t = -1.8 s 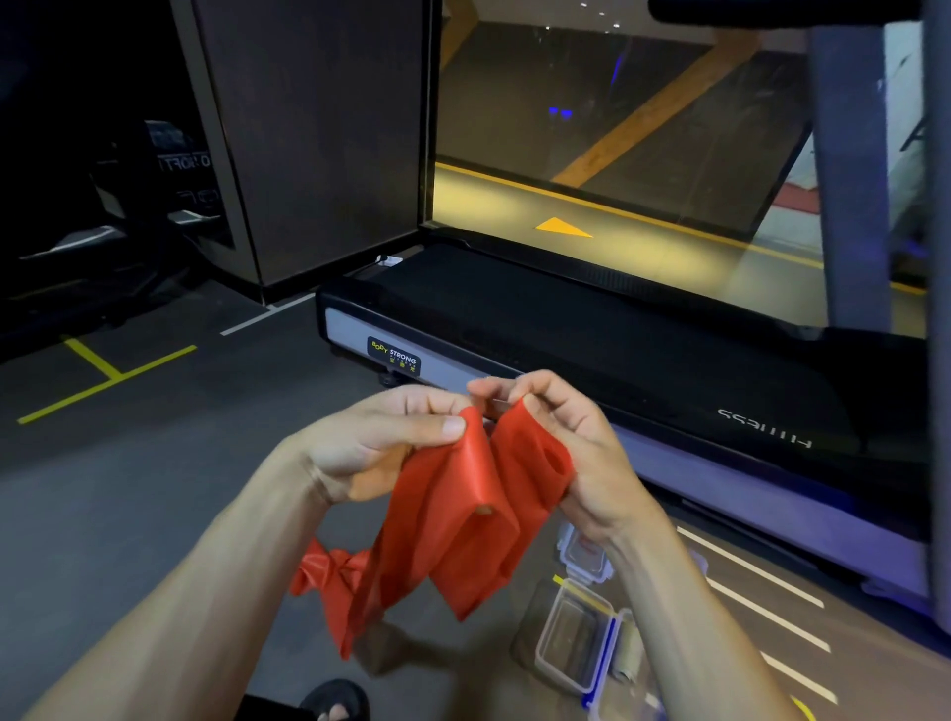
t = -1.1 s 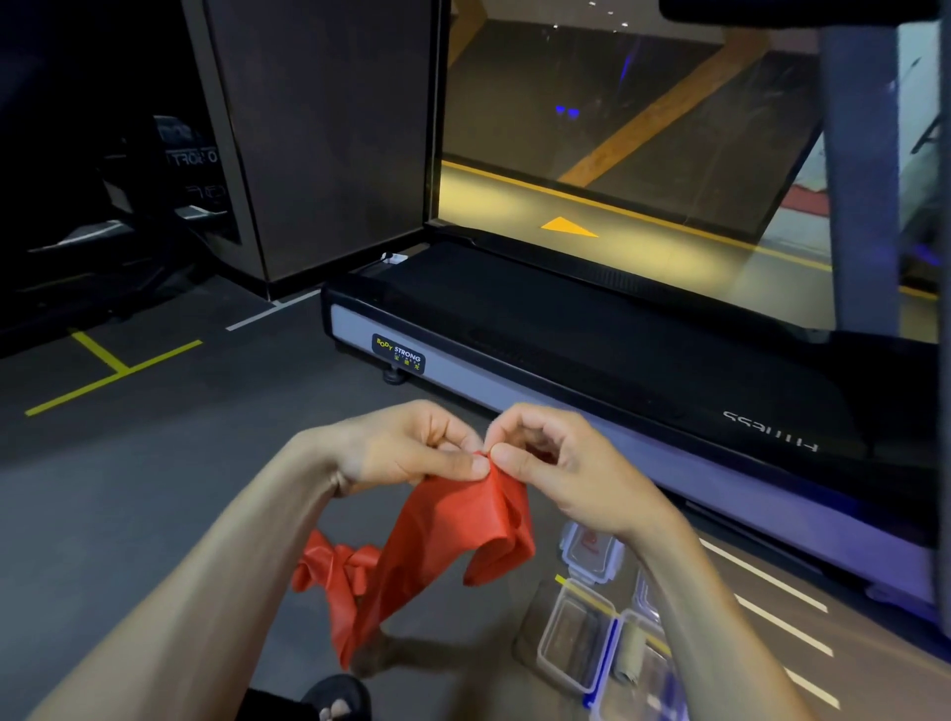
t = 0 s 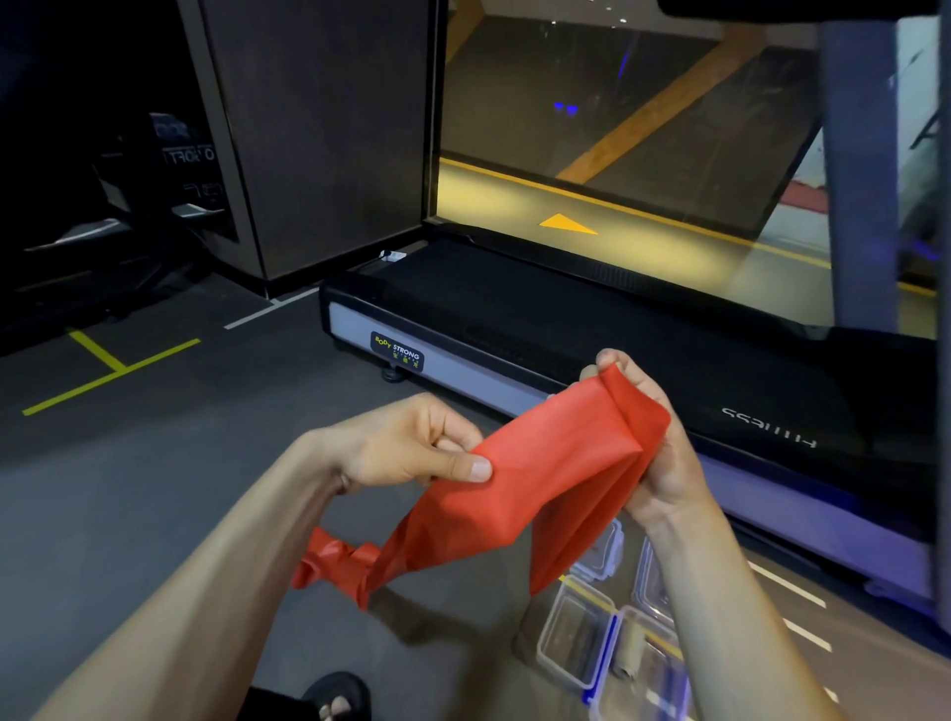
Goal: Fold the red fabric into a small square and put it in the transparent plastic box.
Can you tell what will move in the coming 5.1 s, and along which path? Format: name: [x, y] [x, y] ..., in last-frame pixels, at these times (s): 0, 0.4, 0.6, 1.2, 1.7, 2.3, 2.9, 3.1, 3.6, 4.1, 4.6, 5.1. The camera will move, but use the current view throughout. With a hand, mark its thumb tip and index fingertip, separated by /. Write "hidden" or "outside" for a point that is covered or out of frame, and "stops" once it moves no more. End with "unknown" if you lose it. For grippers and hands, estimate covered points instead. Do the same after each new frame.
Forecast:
long red fabric strip: [532, 479] [441, 461] [448, 476] [461, 511] [494, 502] [534, 471] [458, 472] [443, 469] [455, 512] [446, 535] [506, 484] [517, 484]
left hand: [496, 470]/[451, 477] [452, 400]/[476, 419] [459, 408]/[477, 431] [485, 453]/[477, 471] [472, 493]/[479, 508] [488, 473]/[468, 488] [439, 437]/[433, 441] [444, 444]/[434, 437] [472, 452]/[457, 460] [483, 469]/[460, 482] [493, 470]/[469, 480] [501, 446]/[499, 458]
right hand: [592, 361]/[595, 370] [519, 421]/[513, 424] [520, 408]/[514, 413] [493, 429]/[484, 431] [542, 397]/[540, 401] [612, 368]/[608, 374] [531, 427]/[528, 433] [522, 424]/[518, 429] [501, 410]/[491, 416] [479, 442]/[473, 446] [559, 376]/[549, 384] [581, 374]/[579, 379]

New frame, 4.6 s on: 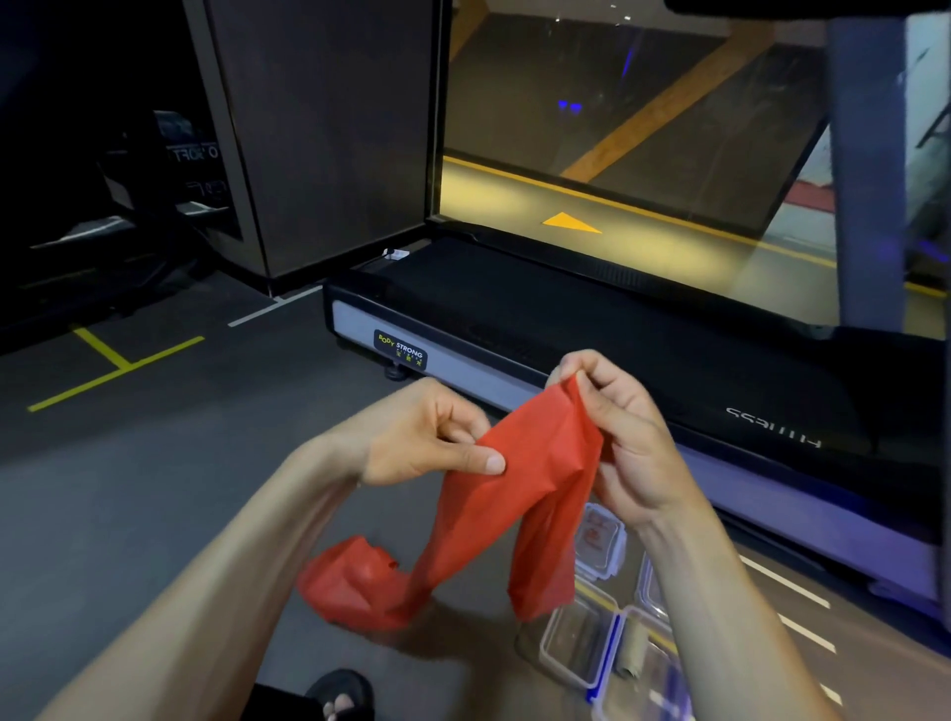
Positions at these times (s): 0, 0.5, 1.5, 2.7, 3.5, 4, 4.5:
long red fabric strip: [513, 483] [524, 483] [469, 521] [541, 466] [519, 471] [462, 515] [473, 516]
left hand: [500, 469]/[476, 478] [507, 444]/[506, 457] [500, 448]/[491, 470] [506, 463]/[491, 471] [498, 441]/[474, 449] unknown
right hand: [567, 375]/[557, 383] [589, 372]/[587, 377] [505, 418]/[499, 423] [580, 376]/[585, 381] [582, 393]/[580, 403] [526, 419]/[520, 423] [544, 382]/[532, 386]

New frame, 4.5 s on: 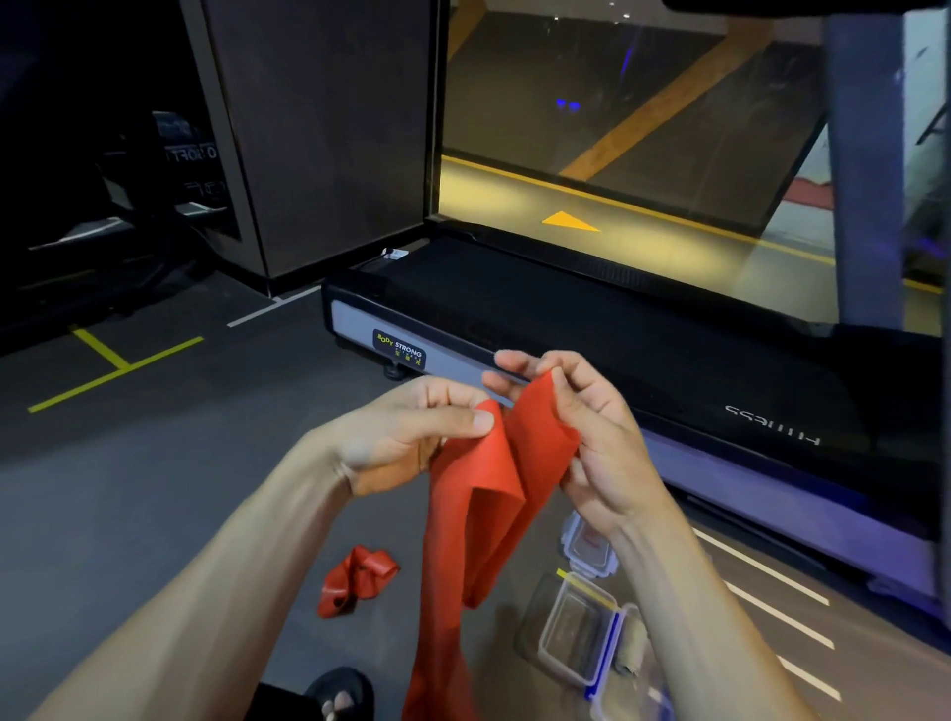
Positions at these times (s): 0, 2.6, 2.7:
long red fabric strip: [468, 513] [454, 493] [466, 516]
right hand: [539, 380]/[526, 383] [528, 402]/[522, 410] [527, 399]/[519, 406]

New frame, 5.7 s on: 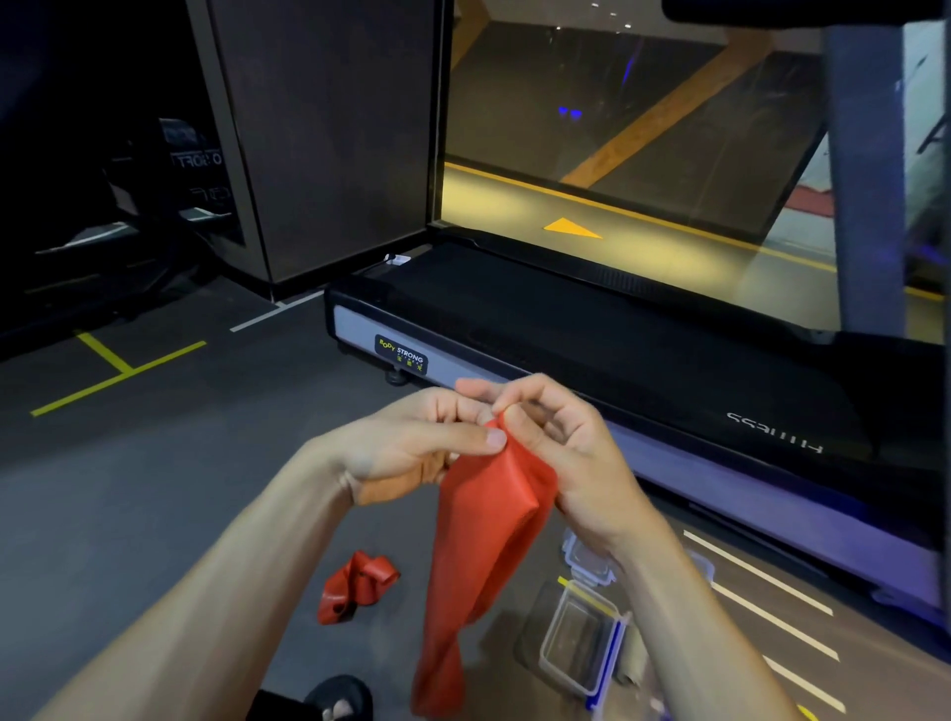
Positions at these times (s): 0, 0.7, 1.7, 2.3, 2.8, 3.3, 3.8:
long red fabric strip: [478, 532] [516, 507] [493, 474] hidden hidden [463, 522] [466, 529]
left hand: [497, 439]/[503, 456] [501, 471]/[493, 497] [478, 409]/[457, 426] unknown
right hand: [504, 408]/[498, 415] [558, 390]/[558, 398] [542, 432]/[538, 437] unknown

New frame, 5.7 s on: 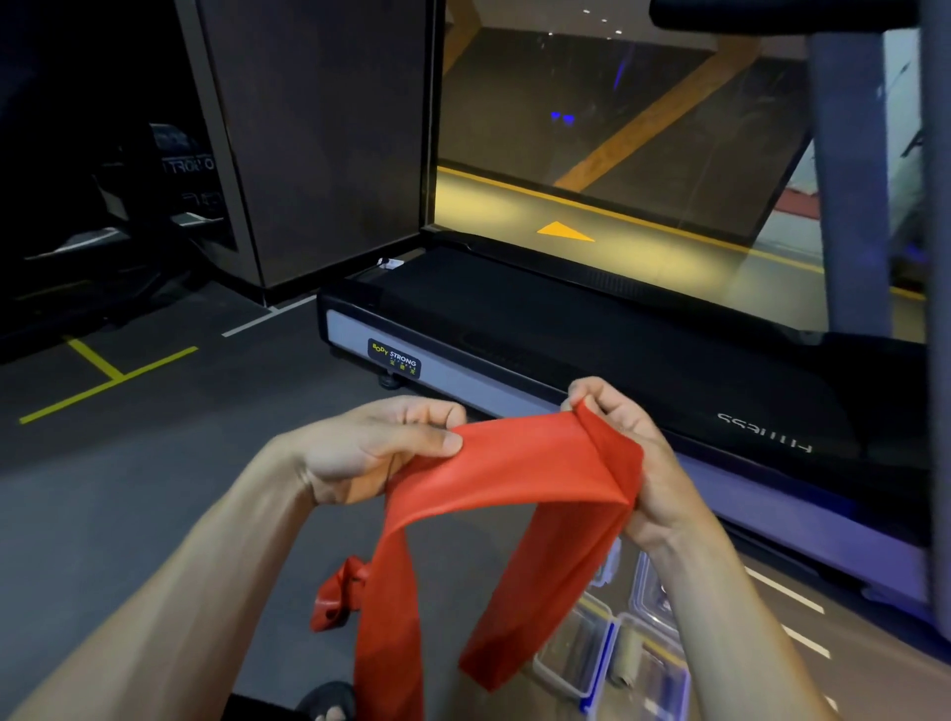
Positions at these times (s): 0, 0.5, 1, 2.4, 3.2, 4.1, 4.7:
long red fabric strip: [513, 468] [464, 482] [459, 517] [503, 484] [464, 535] [492, 503] [491, 514]
right hand: [570, 394]/[574, 406] [510, 425]/[507, 428] [481, 408]/[474, 414] [572, 394]/[566, 400] [514, 422]/[508, 432] [538, 398]/[533, 405] [557, 402]/[549, 408]

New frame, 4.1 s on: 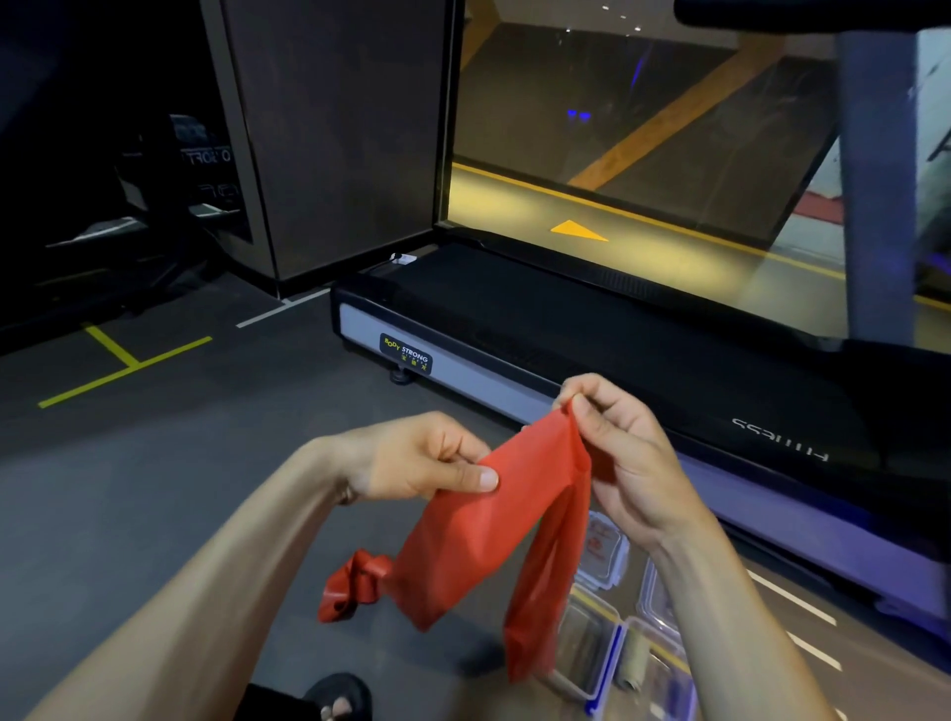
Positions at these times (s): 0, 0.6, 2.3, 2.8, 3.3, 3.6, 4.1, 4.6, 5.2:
long red fabric strip: [513, 502] [511, 514] [511, 489] [489, 467] [475, 499] [490, 528] [481, 513] [507, 499] [479, 506]
left hand: [501, 478]/[471, 499] [499, 477]/[480, 502] [488, 483]/[445, 492] [478, 429]/[467, 446] [500, 434]/[514, 442] [507, 466]/[505, 482] [474, 487]/[430, 500] [481, 478]/[475, 502] [501, 426]/[476, 447]
right hand: [563, 398]/[556, 405] [582, 402]/[573, 408] [561, 406]/[552, 411] [535, 427]/[533, 432] [536, 408]/[531, 416] [516, 431]/[509, 434] [529, 424]/[524, 434] [557, 425]/[551, 433] [532, 405]/[525, 411]

